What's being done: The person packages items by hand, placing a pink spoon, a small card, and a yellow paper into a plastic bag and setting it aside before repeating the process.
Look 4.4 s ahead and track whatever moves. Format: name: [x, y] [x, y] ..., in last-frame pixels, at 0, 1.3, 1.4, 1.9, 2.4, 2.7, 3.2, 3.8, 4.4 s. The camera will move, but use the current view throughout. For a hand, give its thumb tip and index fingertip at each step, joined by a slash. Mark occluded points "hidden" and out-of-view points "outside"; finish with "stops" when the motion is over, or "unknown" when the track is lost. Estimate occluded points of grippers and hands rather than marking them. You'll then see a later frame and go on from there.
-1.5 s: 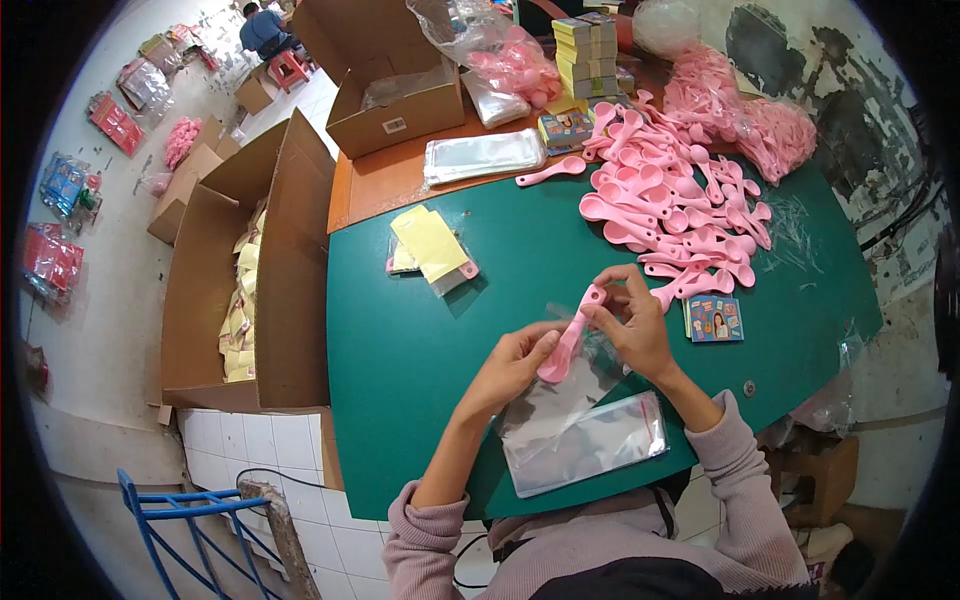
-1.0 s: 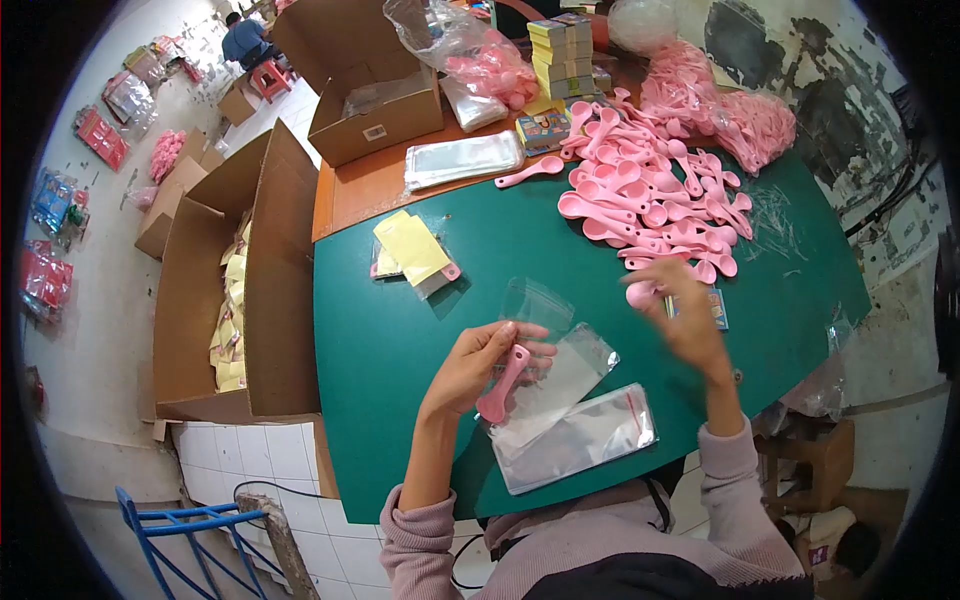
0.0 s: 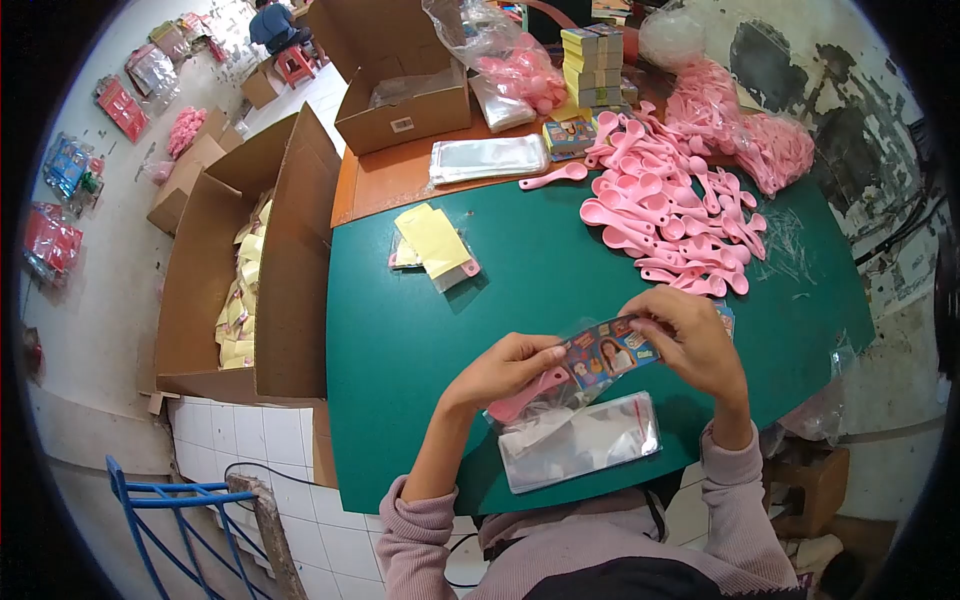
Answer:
pink plastic spoon: [526, 396] [529, 396] [532, 397] [545, 364] [555, 346] [550, 334] [543, 314] [535, 293] [550, 291]
clear plastic bag: [543, 382] [550, 384] [551, 386] [567, 353] [572, 336] [527, 310] [537, 284] [534, 294] [534, 284]
picture card with yellow back: [609, 351] [556, 371] [557, 372] [558, 343] [548, 325] [514, 286] [531, 257] [529, 265] [526, 256]
left hand: [563, 349]/[573, 367] [558, 357]/[554, 316] [564, 361]/[550, 307] [521, 364]/[523, 316] [524, 349]/[521, 309] [516, 310]/[532, 309] [518, 334]/[512, 309] [510, 323]/[499, 300] [510, 334]/[499, 301]
right hand: [642, 318]/[637, 307] [579, 360]/[569, 350] [577, 370]/[565, 355] [588, 346]/[595, 335] [582, 336]/[596, 330] [554, 353]/[538, 318] [555, 318]/[553, 291] [557, 306]/[549, 294] [562, 343]/[560, 329]

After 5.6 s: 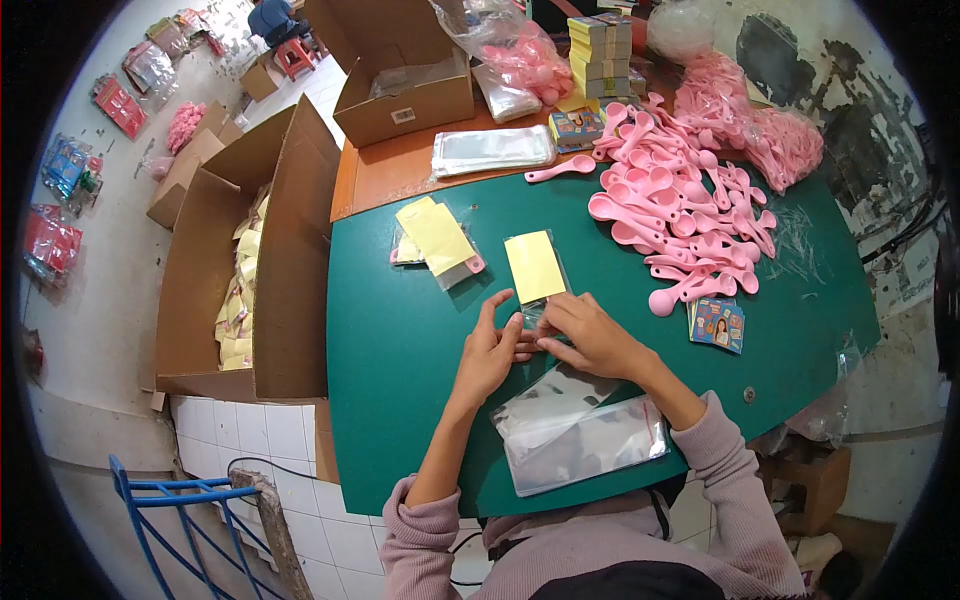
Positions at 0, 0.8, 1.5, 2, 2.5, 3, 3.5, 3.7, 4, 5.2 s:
pink plastic spoon: hidden [554, 300] [563, 302] [565, 295] [570, 307] [567, 309] [527, 244] [477, 246] [483, 229] [483, 229]
clear plastic bag: [538, 280] [539, 279] [553, 281] [552, 273] [550, 276] [549, 279] [508, 220] [459, 217] [467, 204] [467, 204]
picture card with yellow back: [534, 265] [534, 265] [547, 262] [548, 259] [547, 268] [546, 271] [502, 212] [455, 209] [465, 197] [465, 197]
left hand: [520, 318]/[512, 295] [526, 328]/[521, 307] [534, 326]/[538, 320] [522, 324]/[524, 307] [544, 333]/[536, 331] [535, 325]/[520, 327] [481, 258]/[456, 220] [440, 262]/[419, 228] [483, 258]/[472, 220] [581, 378]/[582, 348]
right hand: [545, 348]/[547, 334] [546, 357]/[549, 344] [782, 238]/[779, 231] [568, 334]/[570, 312] [577, 315]/[582, 315] [575, 310]/[579, 304] [621, 244]/[621, 226] [640, 236]/[644, 220] [640, 241]/[640, 223] [612, 301]/[614, 293]

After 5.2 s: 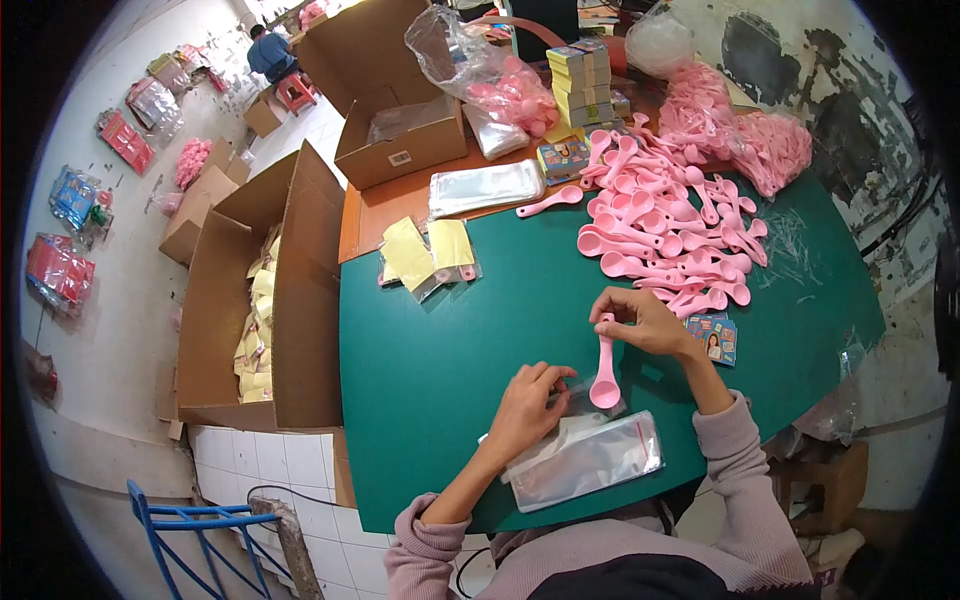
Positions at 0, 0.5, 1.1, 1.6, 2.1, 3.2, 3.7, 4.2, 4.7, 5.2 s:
pink plastic spoon: [605, 364] [607, 361] [582, 331] [580, 327] [583, 355] [540, 409] [540, 403] [543, 405] [564, 397] [569, 318]
clear plastic bag: [567, 412] [569, 405] [542, 400] [537, 389] [562, 382] [555, 389] [546, 393] [555, 392] [574, 386] [581, 320]
picture card with yellow back: [715, 339] [715, 339] [715, 339] [715, 339] [715, 339] [690, 307] [609, 358] [591, 372] [569, 373] [566, 301]
left hand: [574, 401]/[573, 373] [564, 398]/[572, 369] [553, 373]/[546, 351] [552, 357]/[546, 330] [565, 359]/[583, 370] [562, 356]/[581, 365] [566, 352]/[576, 370] [574, 367]/[586, 340] [551, 378]/[546, 328] [525, 350]/[525, 337]
right hand: [597, 329]/[599, 321] [600, 330]/[602, 322] [606, 298]/[608, 289] [601, 298]/[606, 284] [612, 317]/[622, 306] [701, 301]/[705, 289] [626, 343]/[627, 332] [615, 361]/[619, 347] [588, 366]/[600, 360] [589, 311]/[589, 294]

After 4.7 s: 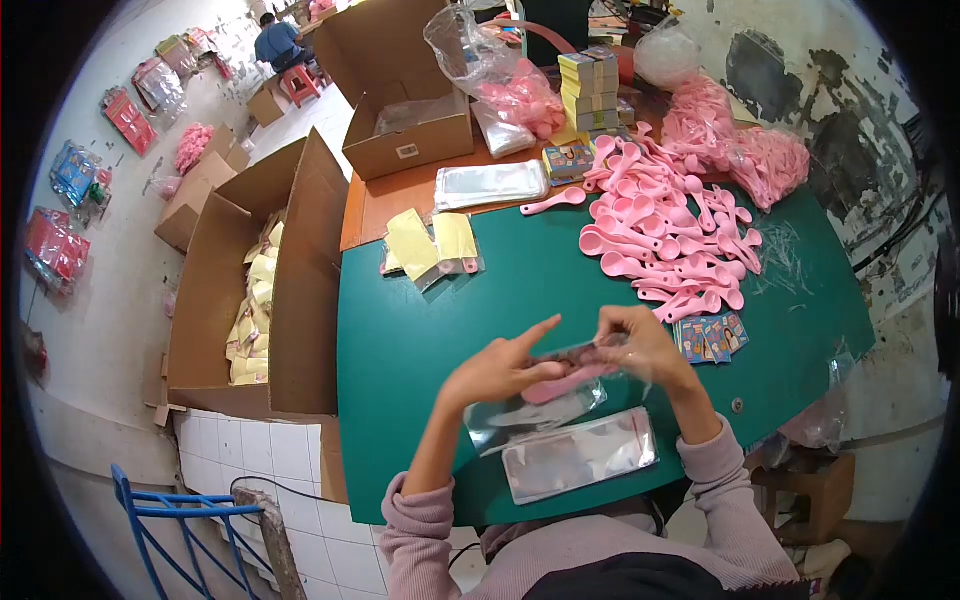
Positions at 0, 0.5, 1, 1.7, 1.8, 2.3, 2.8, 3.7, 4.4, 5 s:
pink plastic spoon: [564, 384] [572, 307] [568, 319] [561, 345] [564, 346] [558, 342] [565, 340] [560, 349] [558, 352] [491, 300]
clear plastic bag: [578, 369] [587, 305] [547, 309] [543, 324] [544, 326] [543, 324] [548, 332] [537, 323] [536, 323] [466, 282]
picture card with yellow back: [570, 360] [569, 291] [536, 291] [536, 310] [538, 313] [534, 308] [540, 310] [533, 314] [532, 315] [461, 275]
left hand: [552, 365]/[549, 317] [527, 337]/[526, 326] [539, 365]/[530, 342] [546, 365]/[541, 335] [550, 365]/[544, 338] [542, 364]/[547, 356] [537, 374]/[526, 335] [542, 369]/[532, 365] [527, 357]/[518, 357] [512, 349]/[498, 317]
right hand: [589, 354]/[600, 348] [591, 300]/[591, 285] [568, 374]/[564, 357] [561, 390]/[567, 379] [568, 394]/[575, 383] [766, 258]/[768, 234] [585, 348]/[577, 336] [572, 355]/[572, 350] [566, 343]/[571, 338] [700, 308]/[693, 290]

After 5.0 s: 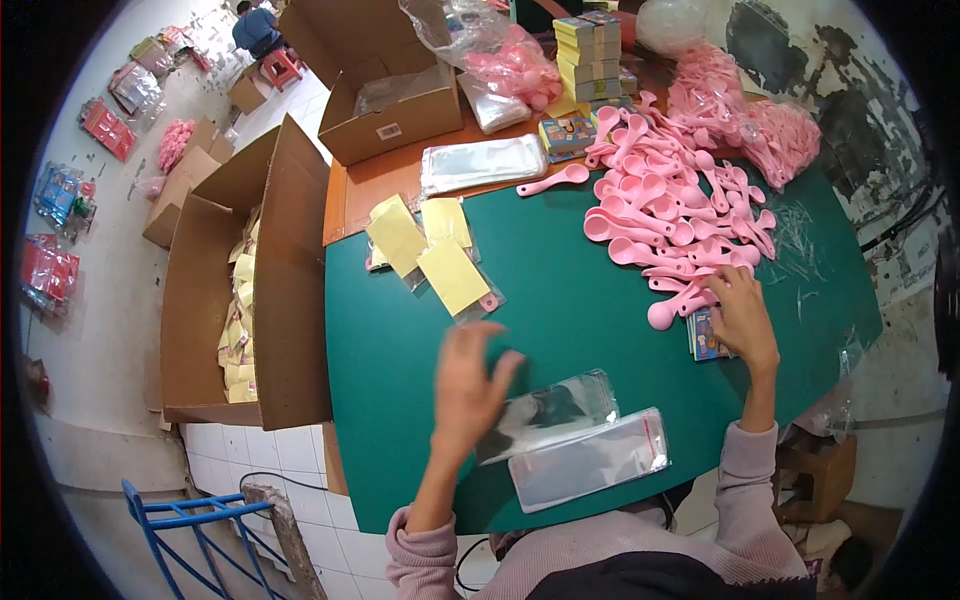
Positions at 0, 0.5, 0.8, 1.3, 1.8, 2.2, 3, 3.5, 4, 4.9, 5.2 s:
pink plastic spoon: hidden [665, 341] [622, 354] [621, 327] [595, 355] [569, 404] [549, 421] [549, 411] [575, 423] [529, 415] [530, 415]
clear plastic bag: [552, 412] [564, 398] [555, 394] [554, 389] [549, 387] [566, 399] [569, 397] [561, 396] [575, 397] [549, 400] [552, 397]
picture card with yellow back: hidden hidden [738, 332] [738, 332] [738, 332] [738, 332] [739, 327] [616, 382] [613, 400] [556, 383] [560, 382]
left hand: [513, 358]/[496, 324] [560, 383]/[560, 361] [546, 374]/[539, 365] [552, 375]/[538, 353] [551, 373]/[537, 338] [570, 382]/[589, 386] [559, 367]/[585, 367] [560, 368]/[570, 368] [594, 399]/[599, 347] [552, 363]/[550, 364] [553, 361]/[549, 363]
right hand: [717, 304]/[710, 284] [684, 311]/[697, 279] [629, 337]/[637, 315] [655, 312]/[663, 296] [632, 334]/[640, 313] [628, 388]/[620, 351] [740, 329]/[751, 321] [637, 385]/[650, 370] [617, 409]/[627, 388] [589, 351]/[581, 356] [599, 317]/[581, 337]

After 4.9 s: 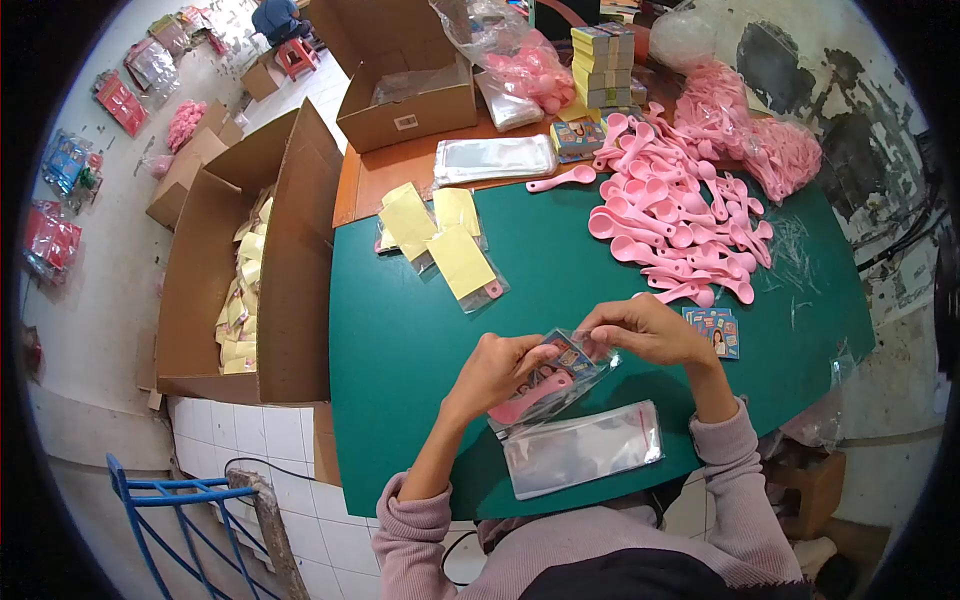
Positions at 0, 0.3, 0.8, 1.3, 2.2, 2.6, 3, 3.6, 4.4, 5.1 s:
pink plastic spoon: [530, 397] [531, 397] [532, 400] [543, 358] hidden hidden [569, 326] [557, 335] [566, 334] [572, 339]
clear plastic bag: [550, 381] [554, 378] [550, 389] [555, 343] [556, 300] [550, 299] [552, 302] [545, 306] stops
picture card with yellow back: [558, 364] [562, 365] [554, 371] [546, 332] [552, 285] [549, 286] [551, 290] [546, 293] stops
left hand: [555, 347]/[551, 349] [556, 345]/[551, 348] [554, 365]/[539, 362] [514, 348]/[515, 318] [546, 343]/[565, 339] [538, 351]/[525, 321] [540, 351]/[522, 318] [530, 343]/[556, 333] [539, 349]/[531, 341] [540, 343]/[528, 337]
right hand: [592, 334]/[584, 340] [603, 302]/[584, 322] [576, 364]/[579, 355] [578, 343]/[582, 338] [568, 357]/[559, 324] [556, 370]/[556, 355] [552, 376]/[554, 365] [741, 258]/[741, 228] [578, 347]/[580, 345] [579, 335]/[578, 316]

